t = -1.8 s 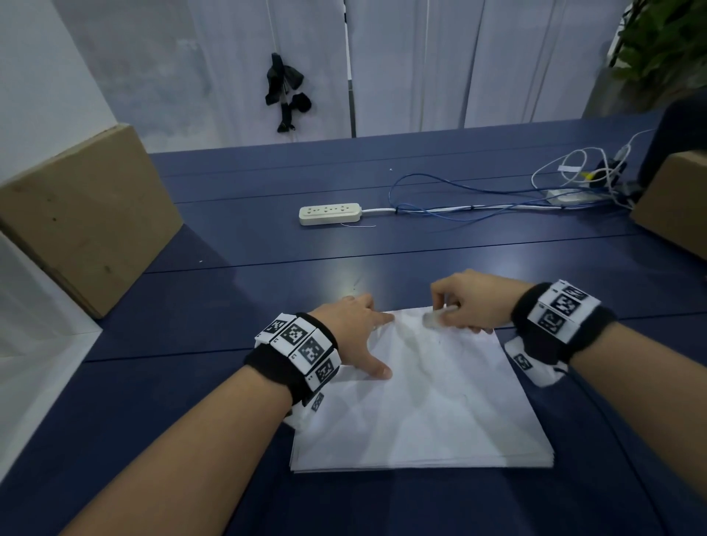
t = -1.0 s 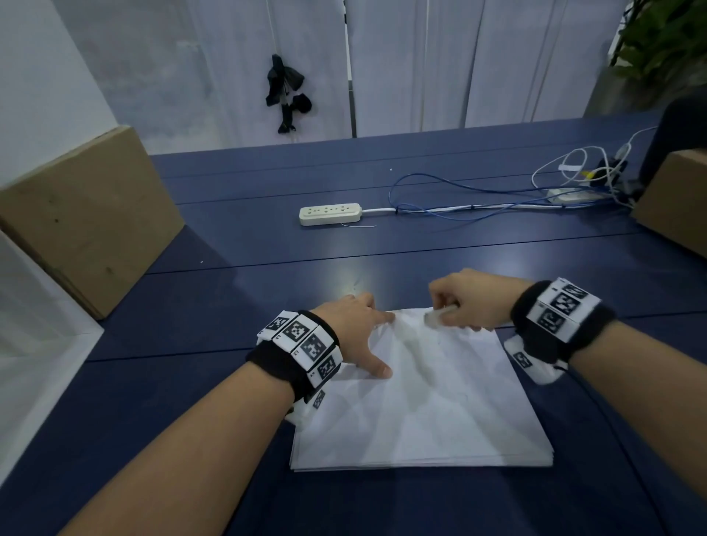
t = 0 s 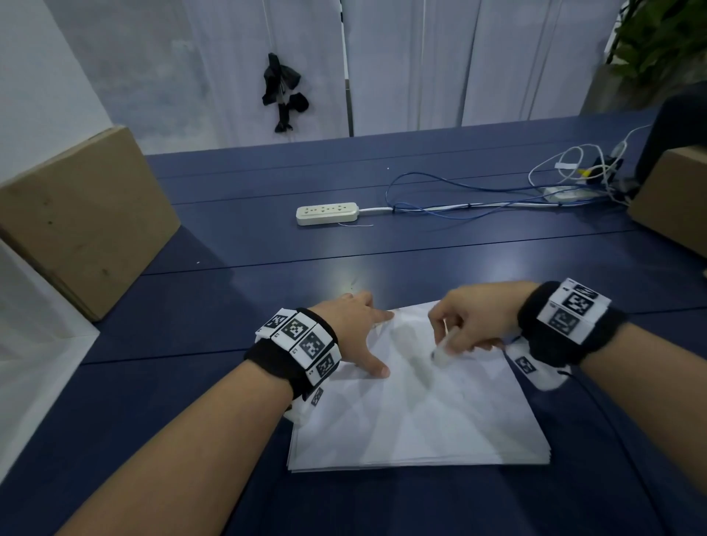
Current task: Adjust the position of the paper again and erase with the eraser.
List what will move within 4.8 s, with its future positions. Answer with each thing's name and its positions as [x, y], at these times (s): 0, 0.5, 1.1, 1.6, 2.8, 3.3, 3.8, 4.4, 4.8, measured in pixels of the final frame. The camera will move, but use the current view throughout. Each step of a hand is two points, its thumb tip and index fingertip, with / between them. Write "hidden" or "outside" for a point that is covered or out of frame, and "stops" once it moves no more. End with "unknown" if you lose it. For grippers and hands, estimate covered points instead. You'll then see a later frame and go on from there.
white eraser: [444, 349] [437, 308] [449, 355] [437, 330] [446, 335] [444, 310] [452, 340] [440, 309] [436, 309]
left hand: [388, 373]/[392, 311] [391, 372]/[399, 314] [401, 371]/[400, 311] [398, 371]/[395, 325] stops
right hand: [442, 352]/[452, 344] [432, 314]/[446, 310] [451, 353]/[455, 349] [445, 329]/[447, 328] [452, 335]/[454, 332] [439, 314]/[453, 310] [452, 342]/[461, 335] [441, 316]/[446, 312] [442, 311]/[446, 311]

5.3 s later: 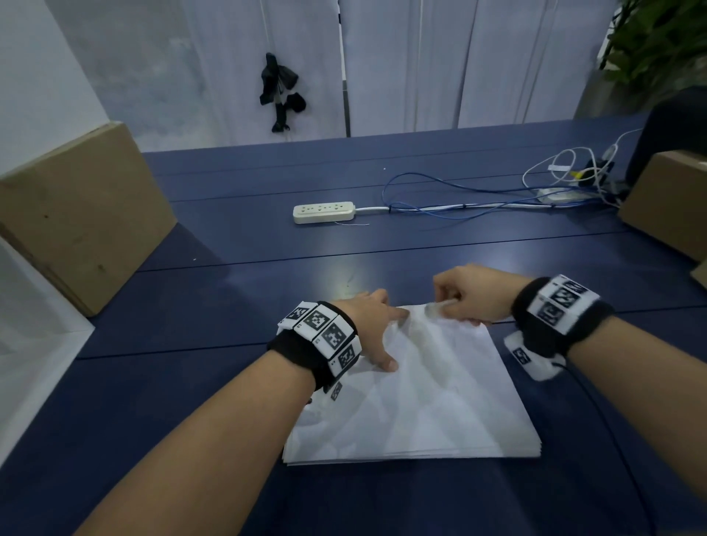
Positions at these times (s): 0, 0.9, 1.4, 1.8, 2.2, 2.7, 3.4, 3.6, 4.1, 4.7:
white eraser: [439, 309] [451, 346] [444, 323] [443, 321] [447, 308] [446, 302] [455, 303] [464, 349] [457, 327] [472, 347]
left hand: [392, 368]/[402, 316] [409, 366]/[412, 308] [409, 365]/[412, 308] [409, 366]/[412, 310] [408, 367]/[413, 310] [409, 367]/[413, 309] [409, 367]/[414, 309] [408, 367]/[414, 308] [409, 367]/[426, 315] [408, 366]/[426, 313]
right hand: [442, 313]/[450, 311] [454, 348]/[457, 344] [449, 326]/[453, 322] [450, 324]/[453, 320] [449, 315]/[455, 312] [446, 307]/[456, 302] [452, 309]/[462, 305] [467, 349]/[469, 346] [459, 328]/[466, 322] [463, 351]/[478, 339]

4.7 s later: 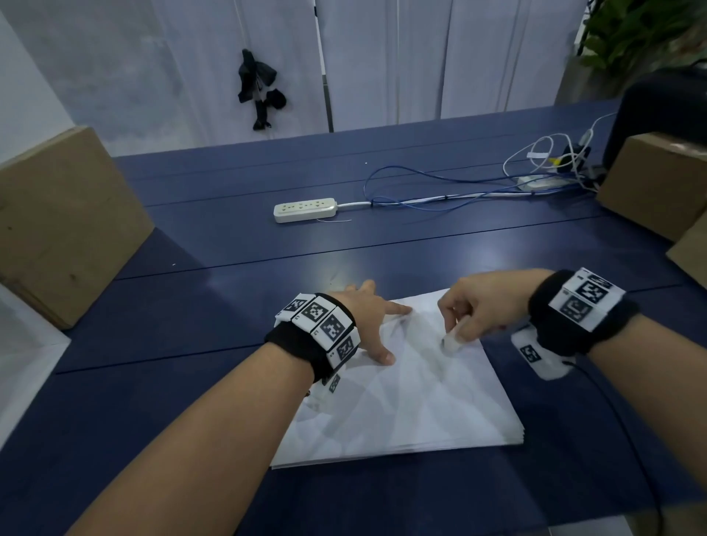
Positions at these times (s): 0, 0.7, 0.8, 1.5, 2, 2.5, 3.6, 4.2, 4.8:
white eraser: [454, 338] [449, 333] [447, 330] [443, 327] [447, 336] [442, 297] [438, 313] [442, 315] [456, 342]
left hand: [392, 360]/[409, 306] [393, 363]/[409, 307] [392, 362]/[409, 307] [393, 362]/[410, 306] [394, 362]/[409, 307] [395, 362]/[410, 307] [394, 361]/[409, 306] [393, 361]/[409, 306] [392, 359]/[383, 317]
right hand: [446, 343]/[460, 330] [450, 333]/[454, 327] [451, 330]/[450, 325] [443, 326]/[450, 322] [446, 338]/[450, 331] [436, 304]/[450, 298] [440, 315]/[446, 310] [438, 321]/[452, 315] [447, 347]/[454, 344]

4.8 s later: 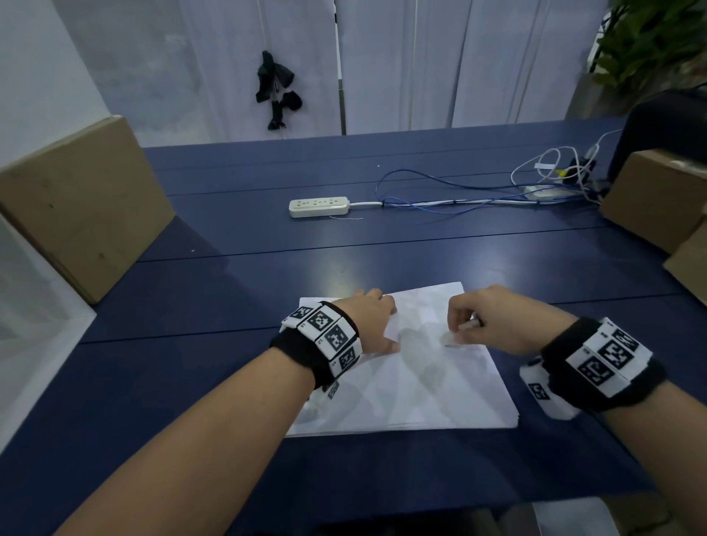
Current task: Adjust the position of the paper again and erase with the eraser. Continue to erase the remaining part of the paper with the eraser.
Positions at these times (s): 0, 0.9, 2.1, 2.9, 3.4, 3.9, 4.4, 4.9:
white eraser: [458, 333] [428, 383] [422, 395] [426, 392] [428, 382] [419, 346] [424, 341] [431, 371]
left hand: [397, 346]/[390, 308] [381, 416]/[382, 337] [383, 414]/[384, 335] [383, 413]/[385, 338] [384, 411]/[385, 339] [383, 414]/[384, 341] stops
right hand: [450, 337]/[457, 334] [433, 383]/[421, 376] [431, 397]/[422, 391] [432, 391]/[423, 381] [434, 386]/[424, 378] [428, 356]/[423, 348] [430, 348]/[427, 339] [441, 372]/[434, 364]

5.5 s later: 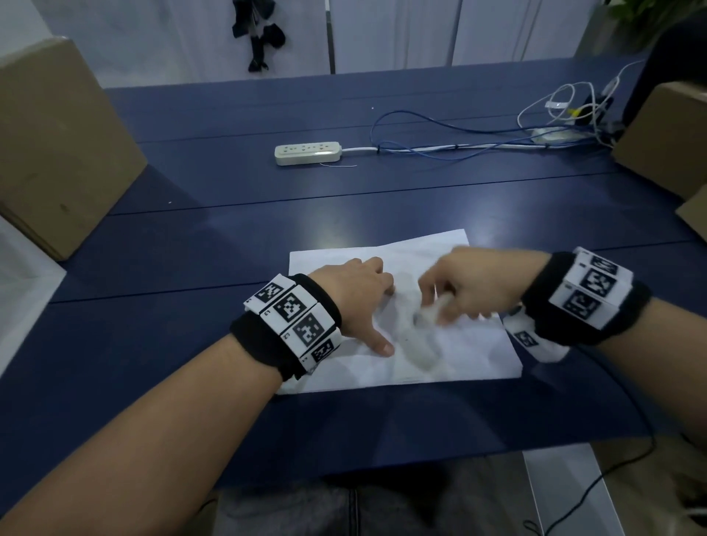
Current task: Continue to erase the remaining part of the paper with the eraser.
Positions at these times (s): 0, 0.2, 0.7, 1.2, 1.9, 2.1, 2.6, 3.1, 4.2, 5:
white eraser: [430, 313] [432, 301] [440, 347] [445, 344] [432, 307] [434, 313] [435, 275] [438, 289] [444, 315] [453, 342]
right hand: [440, 320]/[433, 311] [440, 308]/[435, 300] [450, 348]/[442, 340] [455, 349]/[442, 340] [437, 314]/[433, 305] [440, 320]/[434, 310] [436, 290]/[440, 282] [437, 306]/[445, 294] [455, 323]/[447, 314] [466, 349]/[453, 340]

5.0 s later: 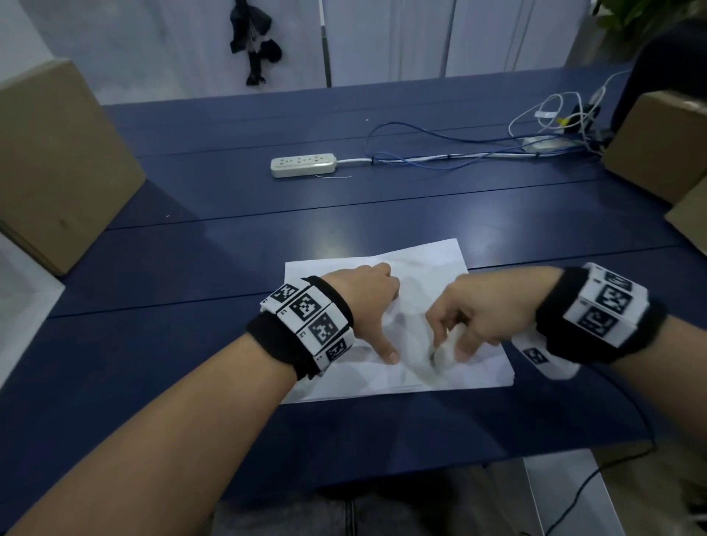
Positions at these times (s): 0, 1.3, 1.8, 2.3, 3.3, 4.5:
white eraser: [446, 350] [448, 343] [441, 300] [442, 288] [456, 347] [452, 326]
left hand: [397, 363]/[383, 305] [398, 362]/[385, 304] [404, 359]/[400, 301] stops
right hand: [459, 357]/[446, 348] [460, 348]/[449, 339] [446, 315]/[445, 305] [441, 298]/[443, 288] [462, 354]/[453, 342] [459, 336]/[458, 325]

